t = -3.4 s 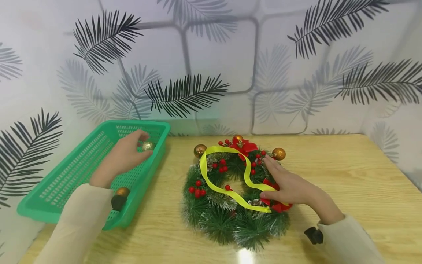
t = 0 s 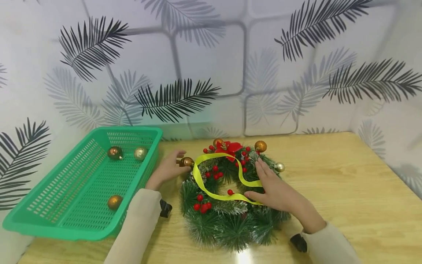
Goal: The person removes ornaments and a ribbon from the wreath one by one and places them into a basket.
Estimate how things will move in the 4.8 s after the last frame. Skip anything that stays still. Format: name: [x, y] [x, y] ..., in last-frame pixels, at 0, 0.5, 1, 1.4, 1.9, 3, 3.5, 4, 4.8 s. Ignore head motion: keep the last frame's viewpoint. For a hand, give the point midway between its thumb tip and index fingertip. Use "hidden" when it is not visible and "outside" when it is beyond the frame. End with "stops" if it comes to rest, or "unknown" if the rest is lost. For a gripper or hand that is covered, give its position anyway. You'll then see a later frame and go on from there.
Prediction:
shiny bronze ball ornament: [187, 164] [187, 164] [186, 163] [186, 159] [186, 156] [178, 152] [178, 154] [176, 155] [160, 154]
left hand: [191, 157] [190, 161] [191, 160] [191, 157] [191, 154] [186, 149] [185, 150] [183, 152] [168, 150]

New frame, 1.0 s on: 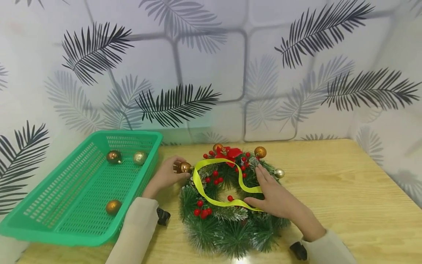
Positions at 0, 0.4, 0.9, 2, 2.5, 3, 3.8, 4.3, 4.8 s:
shiny bronze ball ornament: [185, 168] [186, 164] [185, 161] [178, 156] [178, 158] [175, 160] [159, 159] [139, 158] [132, 153]
left hand: [191, 165] [191, 162] [191, 159] [186, 154] [185, 155] [183, 157] [168, 155] [150, 152] [144, 150]

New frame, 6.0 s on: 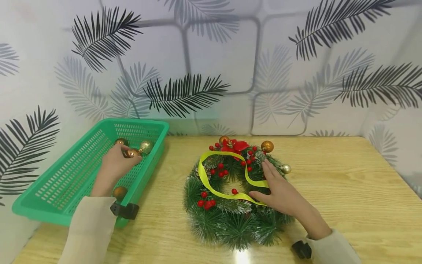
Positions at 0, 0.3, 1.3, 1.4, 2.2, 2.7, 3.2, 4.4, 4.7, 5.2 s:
green Christmas wreath with yellow ribbon: [237, 194] [237, 194] [237, 194] [237, 194] [237, 194] [237, 194] [237, 194] [233, 196] [232, 202] [236, 200]
shiny bronze ball ornament: [132, 154] [133, 157] [106, 174] stops
left hand: [143, 152] [144, 154] [155, 151] [158, 150] [181, 152] [186, 155] [188, 156] [186, 157] [187, 157] [189, 154]
right hand: [254, 172] [254, 172] [254, 174] [254, 174] [255, 171] [265, 171] [256, 178] [255, 185] [256, 183] [257, 174]

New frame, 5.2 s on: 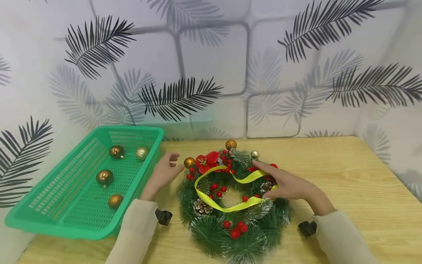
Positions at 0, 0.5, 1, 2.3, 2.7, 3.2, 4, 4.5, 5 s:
green Christmas wreath with yellow ribbon: [234, 202] [235, 198] [236, 192] [237, 186] stops
right hand: [254, 175] [257, 168] [262, 157] [254, 162] [254, 165] [253, 166] unknown

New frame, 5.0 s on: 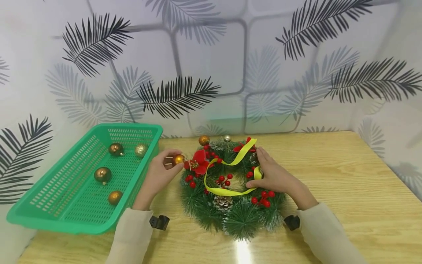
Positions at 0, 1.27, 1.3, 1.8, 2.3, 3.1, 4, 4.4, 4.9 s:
small orange-gold ball ornament: [179, 159] [159, 149] [158, 150] [144, 146] [138, 147] [131, 152] [114, 177] stops
left hand: [186, 157] [168, 146] [167, 146] [152, 143] [147, 144] [143, 147] [140, 151] [143, 150] [155, 147]

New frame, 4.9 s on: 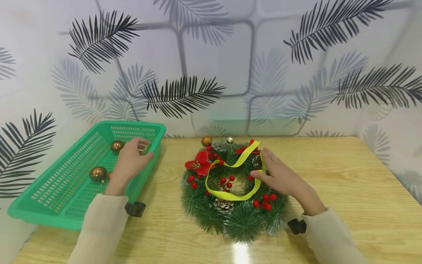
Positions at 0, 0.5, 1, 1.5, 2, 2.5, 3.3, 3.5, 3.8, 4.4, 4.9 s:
green Christmas wreath with yellow ribbon: [235, 187] [235, 187] [235, 187] [235, 188] [234, 190] [236, 198] stops
glittery orange ball ornament: [206, 142] [206, 142] [206, 142] [206, 142] [206, 142] [206, 142] [189, 161] [188, 161] [188, 160] [186, 160] [184, 157]
left hand: [157, 146] [167, 145] [180, 146] [182, 150] [182, 152] [186, 154] [191, 155] [193, 156] [195, 156] [192, 157] [190, 154]
right hand: [254, 157] [256, 159] [254, 168] [255, 173] stops

